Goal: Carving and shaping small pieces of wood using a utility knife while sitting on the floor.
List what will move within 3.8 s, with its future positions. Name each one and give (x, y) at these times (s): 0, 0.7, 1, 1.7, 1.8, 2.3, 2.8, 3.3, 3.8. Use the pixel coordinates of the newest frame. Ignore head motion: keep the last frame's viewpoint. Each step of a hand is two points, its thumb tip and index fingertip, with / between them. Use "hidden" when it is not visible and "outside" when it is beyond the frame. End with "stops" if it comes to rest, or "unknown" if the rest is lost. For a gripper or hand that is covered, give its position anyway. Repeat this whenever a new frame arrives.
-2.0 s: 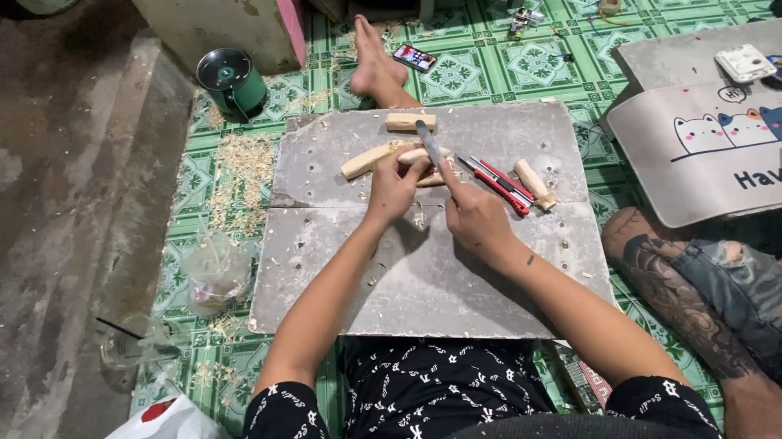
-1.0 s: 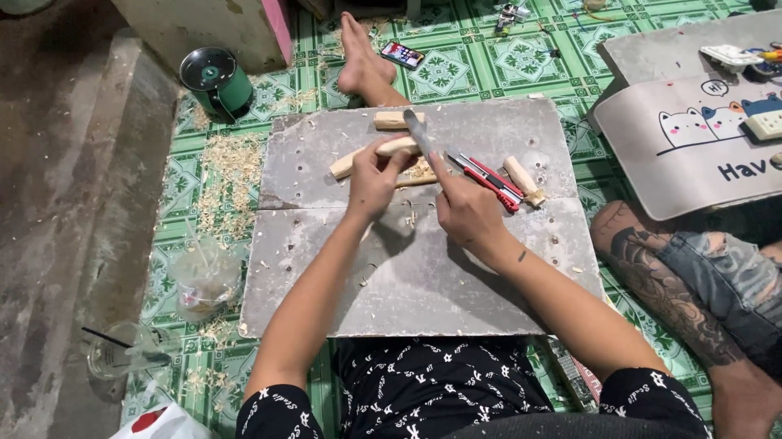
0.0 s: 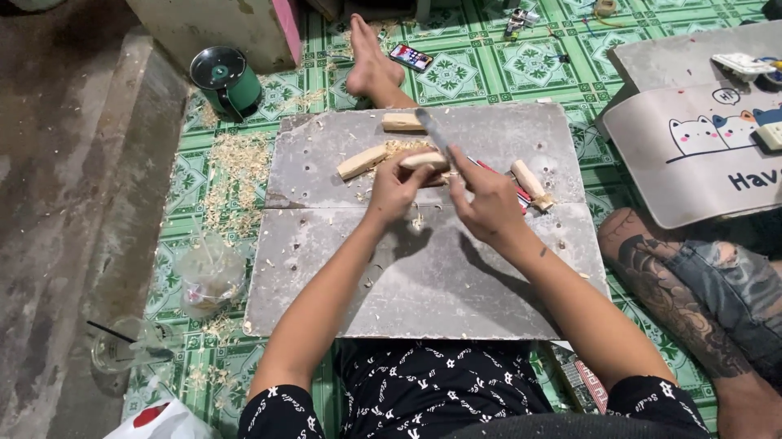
flat dark gray file: (439, 139) (427, 151) (429, 147) (434, 143) (431, 145) (434, 143) (435, 140) (436, 142) (453, 137)
left hand: (429, 166)/(430, 149) (424, 163)/(420, 149) (426, 162)/(424, 154) (443, 166)/(443, 165) (449, 178)/(446, 169) (444, 176)/(441, 166) (435, 167)/(434, 158) (424, 160)/(424, 148) (420, 162)/(425, 148)
right hand: (454, 180)/(447, 147) (452, 191)/(438, 165) (450, 190)/(438, 162) (449, 189)/(439, 160) (453, 182)/(442, 156) (452, 185)/(440, 154) (447, 196)/(438, 158) (446, 199)/(439, 158) (469, 180)/(460, 143)

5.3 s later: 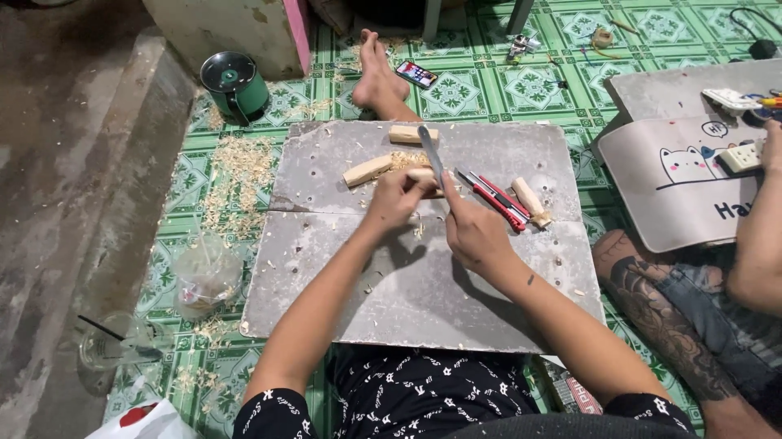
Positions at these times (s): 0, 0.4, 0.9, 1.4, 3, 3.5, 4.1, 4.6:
tapered carved wood piece: (423, 176) (428, 180) (429, 185) (440, 185) (433, 214) (427, 22) stops
flat dark gray file: (434, 159) (435, 159) (438, 167) (472, 181) (457, 16) stops
small gray low table: (424, 228) (424, 228) (424, 228) (424, 228) (424, 228) (424, 228) (441, 234) (435, 232)
left hand: (438, 178)/(437, 181) (445, 188)/(443, 188) (444, 190)/(444, 185) (442, 189)/(450, 172) (444, 217)/(436, 203) (354, 171)/(355, 169) (285, 193)/(271, 184) (277, 190)/(270, 184)
right hand: (456, 215)/(443, 174) (455, 214)/(442, 175) (457, 213)/(443, 176) (480, 202)/(469, 183) unknown

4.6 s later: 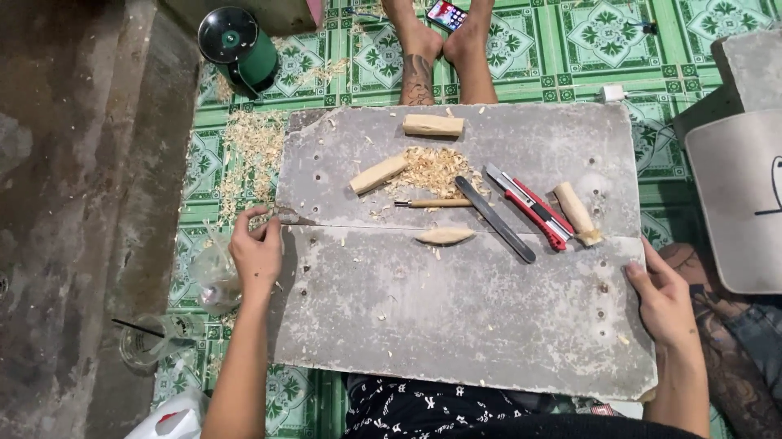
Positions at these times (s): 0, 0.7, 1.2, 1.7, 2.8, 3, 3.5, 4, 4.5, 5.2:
tapered carved wood piece: (445, 235) (445, 235) (445, 235) (445, 235) (445, 235) (445, 235) (445, 235) (445, 235) (448, 78) (440, 72)
flat dark gray file: (495, 219) (495, 219) (495, 219) (495, 219) (495, 219) (495, 219) (495, 219) (495, 219) (481, 67) (482, 81)
small gray low table: (459, 238) (450, 115) (448, 63) (443, 56) (452, 55) (457, 64) (465, 83) (452, 84) stops
left hand: (275, 217)/(267, 209) (275, 110)/(281, 111) (282, 51)/(283, 57) (286, 36)/(285, 48) (303, 33)/(293, 44) (305, 45)/(295, 54) (314, 70)/(301, 69) (424, 65)/(422, 47) (448, 71)/(446, 63) (444, 67)/(446, 58)
right hand: (631, 264)/(638, 238) (602, 101)/(606, 84) (599, 41)/(606, 31) (601, 26)/(606, 18) (609, 34)/(607, 20) (615, 40)/(611, 29) (625, 69)/(622, 49) (536, 63)/(531, 41) (486, 72)/(487, 55) (486, 85)/(487, 70)

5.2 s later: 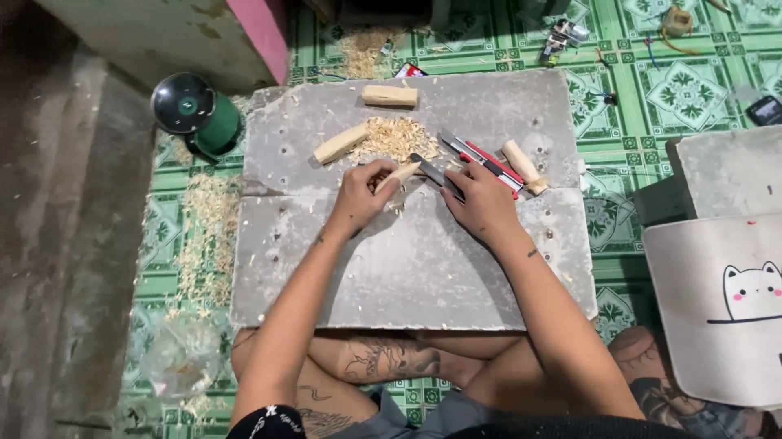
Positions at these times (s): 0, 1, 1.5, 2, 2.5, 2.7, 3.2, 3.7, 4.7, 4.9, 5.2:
tapered carved wood piece: (398, 176) (209, 304) (225, 296) (233, 321) (248, 323) (345, 284) (402, 209) (394, 202) (395, 208) stops
flat dark gray file: (442, 180) (617, 280) (611, 291) (616, 332) (643, 335) (579, 295) (431, 202) (455, 181) (398, 218) stops
small gray low table: (413, 198) (415, 205) (415, 201) (421, 233) (424, 243) stops
left hand: (400, 182)/(402, 172) (226, 266)/(229, 255) (236, 258)/(240, 249) (240, 292)/(242, 279) (260, 296)/(261, 282) (352, 255)/(353, 237) (404, 203)/(411, 188) (409, 206)/(409, 179) (406, 207)/(409, 192) stops
right hand: (445, 192)/(446, 175) (589, 241)/(599, 249) (579, 244)/(587, 253) (591, 294)/(603, 309) (631, 306)/(651, 327) (593, 256)/(582, 266) (456, 203)/(451, 178) (487, 191)/(482, 164) (437, 221)/(424, 201) stops

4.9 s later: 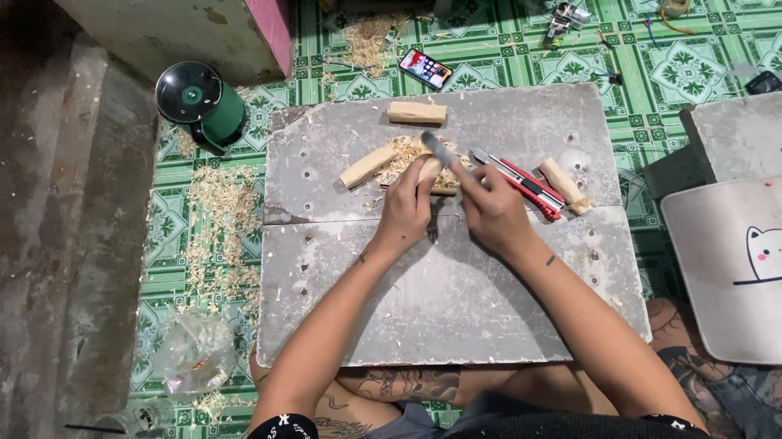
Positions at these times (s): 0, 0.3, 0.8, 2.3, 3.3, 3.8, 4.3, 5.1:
tapered carved wood piece: (431, 168) (437, 168) (430, 169) (443, 179) (441, 171) (443, 173) (442, 167) (440, 167)
flat dark gray file: (451, 161) (446, 168) (443, 169) (448, 159) (451, 156) (450, 158) (480, 144) (447, 159)
left hand: (434, 176)/(435, 160) (435, 179)/(436, 166) (431, 179)/(437, 169) (443, 183)/(448, 172) (441, 179)/(443, 163) stops
right hand: (467, 187)/(450, 167) (464, 190)/(451, 171) (461, 192)/(446, 171) (465, 192)/(450, 168) (466, 189)/(452, 164) (465, 188)/(450, 165) (487, 180)/(479, 153) (463, 196)/(450, 170)

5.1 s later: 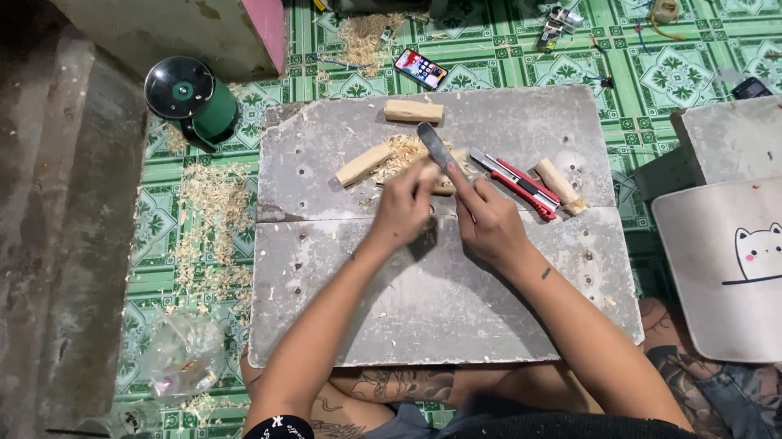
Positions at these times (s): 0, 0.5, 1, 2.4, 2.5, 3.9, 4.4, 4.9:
tapered carved wood piece: (437, 167) (446, 179) (442, 183) (428, 168) (434, 174) (431, 160) (436, 160) (425, 154)
flat dark gray file: (445, 159) (444, 159) (442, 161) (440, 167) (443, 161) (440, 164) (437, 164) (471, 146)
left hand: (440, 177)/(440, 163) (444, 182)/(445, 188) (440, 187)/(442, 178) (426, 178)/(433, 175) (429, 180)/(437, 172) (424, 168)/(431, 187) (424, 170)/(435, 179) (409, 162)/(424, 165)
right hand: (460, 196)/(447, 169) (460, 194)/(447, 166) (459, 195)/(444, 170) (456, 198)/(441, 172) (459, 195)/(444, 169) (456, 197)/(442, 168) (454, 194)/(438, 167) (477, 186)/(468, 156)

